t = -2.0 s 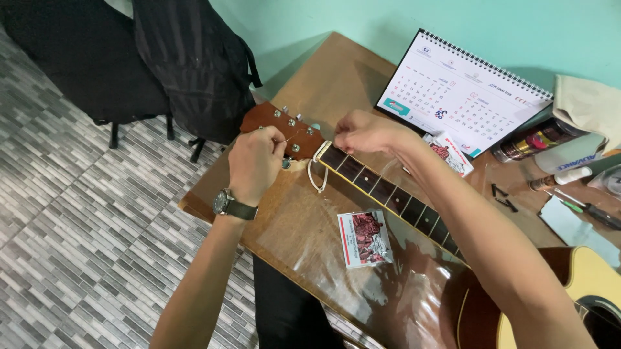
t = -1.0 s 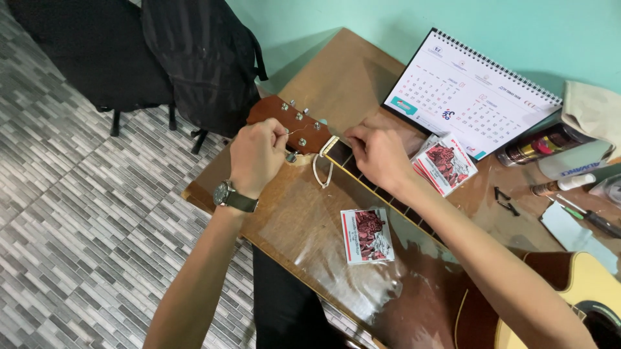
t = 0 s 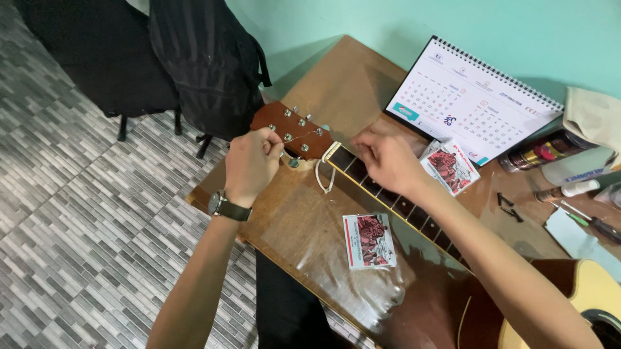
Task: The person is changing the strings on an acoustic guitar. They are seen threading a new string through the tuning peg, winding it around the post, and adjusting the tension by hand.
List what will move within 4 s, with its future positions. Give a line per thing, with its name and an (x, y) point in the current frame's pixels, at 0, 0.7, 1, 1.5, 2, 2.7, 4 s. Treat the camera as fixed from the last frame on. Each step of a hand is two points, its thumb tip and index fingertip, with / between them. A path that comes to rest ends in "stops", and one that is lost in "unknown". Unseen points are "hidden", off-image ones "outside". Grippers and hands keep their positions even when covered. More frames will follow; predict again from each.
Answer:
left hand: (280, 149)/(282, 149) (286, 156)/(289, 155) stops
right hand: (359, 151)/(352, 147) (321, 126)/(317, 126) (321, 126)/(323, 127) (322, 127)/(323, 125) (318, 125)/(320, 118) (322, 127)/(321, 127) (317, 127)/(318, 124)

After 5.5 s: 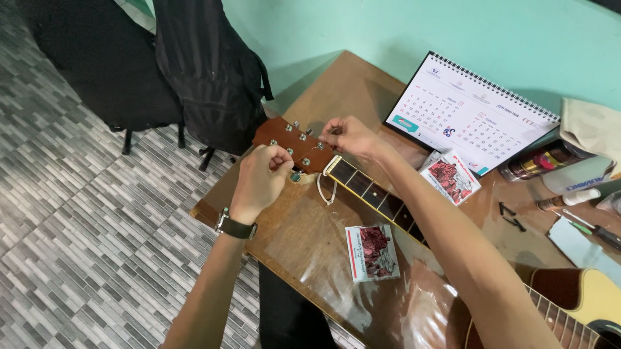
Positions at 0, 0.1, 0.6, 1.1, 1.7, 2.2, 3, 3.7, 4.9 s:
thin metal guitar string: (311, 148) (311, 148) (311, 149) (310, 148) (311, 149) (310, 147) (308, 136) (302, 137) (301, 137)
left hand: (293, 167)/(291, 165) (293, 167)/(290, 166) (291, 167)/(290, 165) (291, 166)/(290, 165) (293, 166)/(293, 164) (291, 163)/(290, 162) (290, 127)/(289, 128) (280, 130)/(276, 123) (276, 135)/(273, 130)

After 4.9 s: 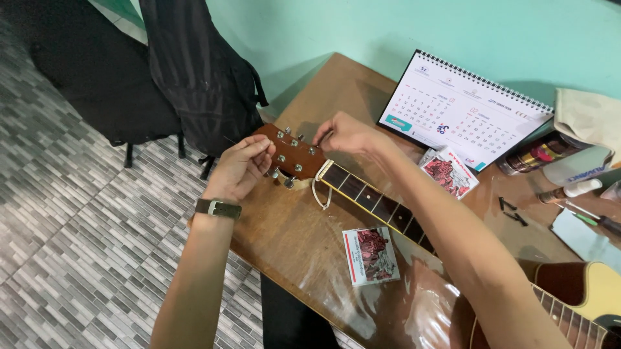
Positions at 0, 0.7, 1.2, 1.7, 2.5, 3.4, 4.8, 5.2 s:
thin metal guitar string: (293, 143) (288, 147) (289, 147) (292, 142) (313, 151) (314, 146) (296, 146) (295, 146)
left hand: (267, 142)/(264, 138) (267, 147)/(264, 142) (266, 147)/(264, 140) (261, 134)/(257, 127) (311, 152)/(315, 144) (313, 144)/(323, 137) (271, 147)/(273, 145) (266, 150)/(269, 147)
right hand: (321, 148)/(313, 145) (323, 152)/(312, 146) (321, 148)/(320, 143) (311, 154)/(314, 150) (315, 152)/(316, 154) (312, 158)/(314, 150) (316, 144)/(316, 144) (315, 143)/(316, 145)

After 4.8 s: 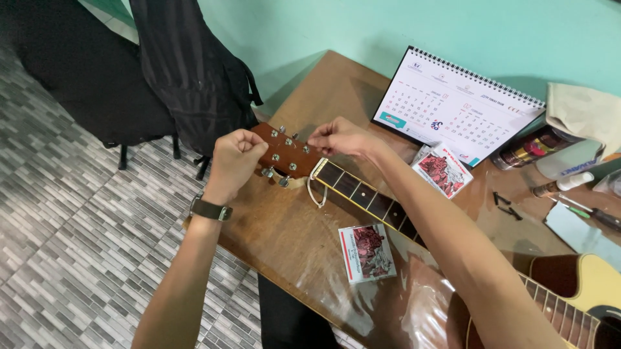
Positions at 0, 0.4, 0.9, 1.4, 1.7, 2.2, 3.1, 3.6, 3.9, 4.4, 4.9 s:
left hand: (263, 147)/(265, 144) (259, 150)/(262, 146) (261, 151)/(263, 147) (259, 151)/(262, 148) (259, 151)/(262, 147) (257, 152)/(259, 149) (256, 157)/(258, 153) (257, 155)/(260, 151) (257, 156)/(260, 153) (256, 157)/(259, 153) (272, 177)/(270, 176)

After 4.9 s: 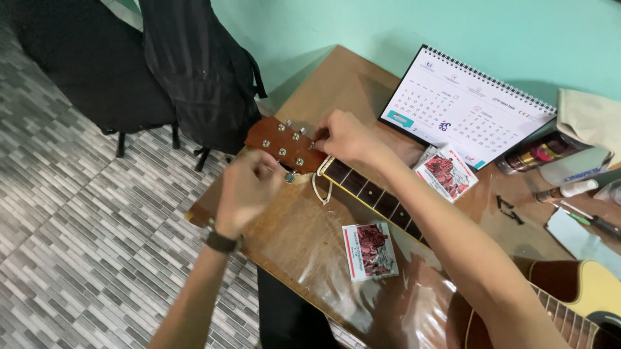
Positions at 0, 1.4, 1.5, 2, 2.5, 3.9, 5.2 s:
thin metal guitar string: (304, 144) (315, 123) (314, 123) (331, 115) (366, 182) (326, 150) (314, 141)
left hand: (281, 172)/(278, 171) (324, 109)/(323, 107) (324, 90)/(325, 88) (303, 91)/(302, 92) (363, 186)/(369, 184) (313, 141)/(319, 138) (307, 136)/(307, 137)
right hand: (312, 146)/(310, 143) (341, 98)/(339, 100) (343, 100)/(342, 104) (335, 113)/(339, 125) (337, 158)/(329, 162) (332, 154)/(332, 160) (322, 149)/(321, 149)

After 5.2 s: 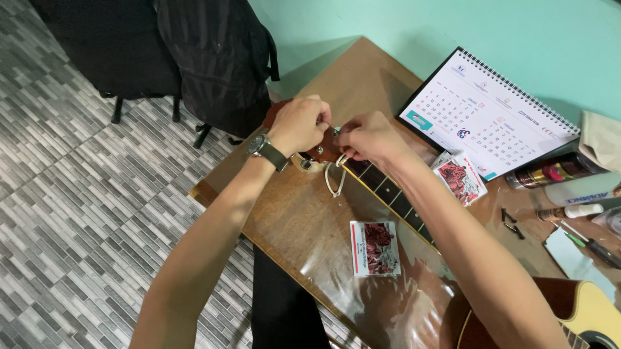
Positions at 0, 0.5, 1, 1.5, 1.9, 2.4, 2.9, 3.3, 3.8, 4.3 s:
thin metal guitar string: (332, 132) (334, 132) (314, 116) (293, 113) (295, 115) (296, 119) (294, 117) (295, 118) (299, 127) (306, 130)
left hand: (325, 126)/(325, 127) (327, 111)/(329, 110) (280, 83)/(281, 78) (224, 77)/(223, 71) (228, 83)/(228, 80) (229, 88)/(229, 84) (225, 92)/(226, 87) (216, 86)/(215, 80) (207, 98)/(206, 95) (262, 158)/(253, 153)
right hand: (339, 141)/(337, 141) (349, 146)/(345, 146) (349, 144)/(344, 136) (358, 144)/(353, 146) (359, 139)/(357, 138) (335, 141)/(344, 140) (345, 138)/(342, 132) (339, 139)/(341, 137) (369, 156)/(361, 149) (364, 162)/(366, 167)

